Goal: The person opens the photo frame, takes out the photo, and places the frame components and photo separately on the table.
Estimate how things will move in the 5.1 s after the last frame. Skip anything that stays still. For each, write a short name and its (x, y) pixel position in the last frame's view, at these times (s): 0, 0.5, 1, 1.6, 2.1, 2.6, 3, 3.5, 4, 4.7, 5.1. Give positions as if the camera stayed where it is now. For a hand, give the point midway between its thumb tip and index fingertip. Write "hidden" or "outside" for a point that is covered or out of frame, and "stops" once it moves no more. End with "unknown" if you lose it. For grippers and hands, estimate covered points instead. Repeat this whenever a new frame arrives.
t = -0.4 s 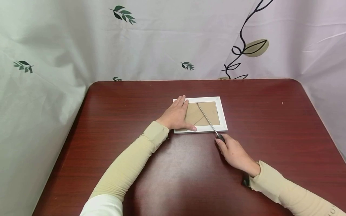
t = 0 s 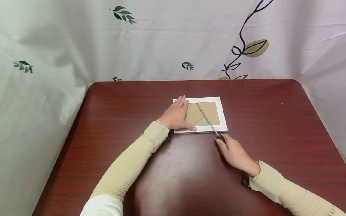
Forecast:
screwdriver with black and yellow handle: (216, 133) (216, 132) (217, 133) (217, 132) (216, 132) (216, 132) (218, 126) (219, 122) (219, 126) (217, 132) (217, 133)
right hand: (216, 143) (217, 142) (216, 142) (216, 142) (215, 142) (215, 142) (217, 135) (217, 131) (217, 135) (217, 143) (217, 144)

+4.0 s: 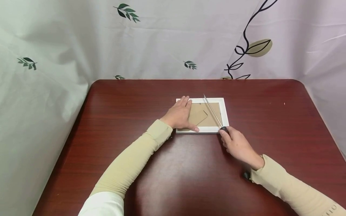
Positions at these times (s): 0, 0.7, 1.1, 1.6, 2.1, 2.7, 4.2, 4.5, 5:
screwdriver with black and yellow handle: (222, 125) (219, 131) (220, 132) (220, 132) (220, 132) (220, 131) (229, 127) (241, 123) (266, 120)
right hand: (219, 134) (219, 143) (219, 144) (219, 144) (219, 143) (219, 142) (229, 136) (241, 129) (268, 125)

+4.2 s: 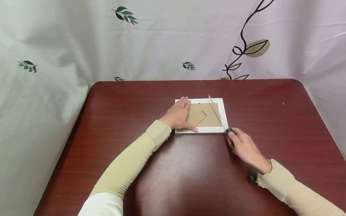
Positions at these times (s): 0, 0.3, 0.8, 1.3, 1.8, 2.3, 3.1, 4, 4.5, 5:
screwdriver with black and yellow handle: (227, 127) (239, 123) (264, 120) (278, 122) stops
right hand: (228, 136) (240, 129) (266, 124) (282, 126) (282, 129) (280, 133) (272, 125) (218, 139) (218, 138) (218, 132)

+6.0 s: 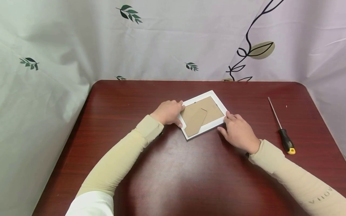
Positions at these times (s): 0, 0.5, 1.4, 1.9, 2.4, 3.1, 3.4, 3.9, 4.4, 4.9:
left hand: (180, 119) (179, 123) (181, 129) (183, 131) (187, 133) (193, 134) (194, 134) (198, 135) (187, 135) (184, 136)
right hand: (222, 125) (222, 120) (221, 110) (219, 105) (218, 106) (214, 101) (213, 99) (212, 98) (214, 96) (213, 90)

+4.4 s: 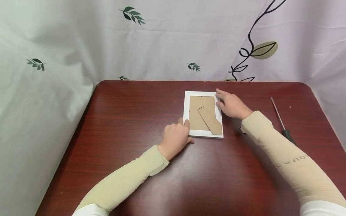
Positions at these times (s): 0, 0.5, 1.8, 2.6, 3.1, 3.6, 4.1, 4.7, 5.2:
photo frame: (203, 113) (203, 114) (202, 111) (204, 105) (204, 104) (204, 100) (202, 98) (203, 98) (209, 99)
left hand: (189, 135) (186, 136) (186, 128) (192, 122) (193, 116) (190, 113) (194, 116) (200, 122) (197, 129)
right hand: (216, 96) (215, 91) (213, 93) (215, 92) (216, 92) (214, 91) (213, 91) (208, 93) (210, 89)

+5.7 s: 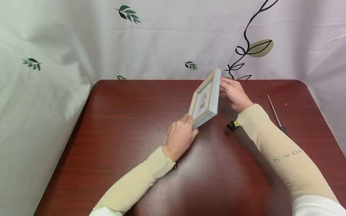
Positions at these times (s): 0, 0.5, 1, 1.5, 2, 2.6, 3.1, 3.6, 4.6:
photo frame: (205, 100) (204, 101) (205, 103) (205, 103) (205, 104) (205, 106) (205, 107) (204, 109) (202, 110)
left hand: (192, 124) (188, 122) (186, 122) (192, 119) (185, 102) (189, 106) (189, 107) (189, 110) (186, 114)
right hand: (213, 78) (213, 79) (213, 84) (215, 86) (216, 87) (214, 92) (213, 98) (214, 100) (214, 102)

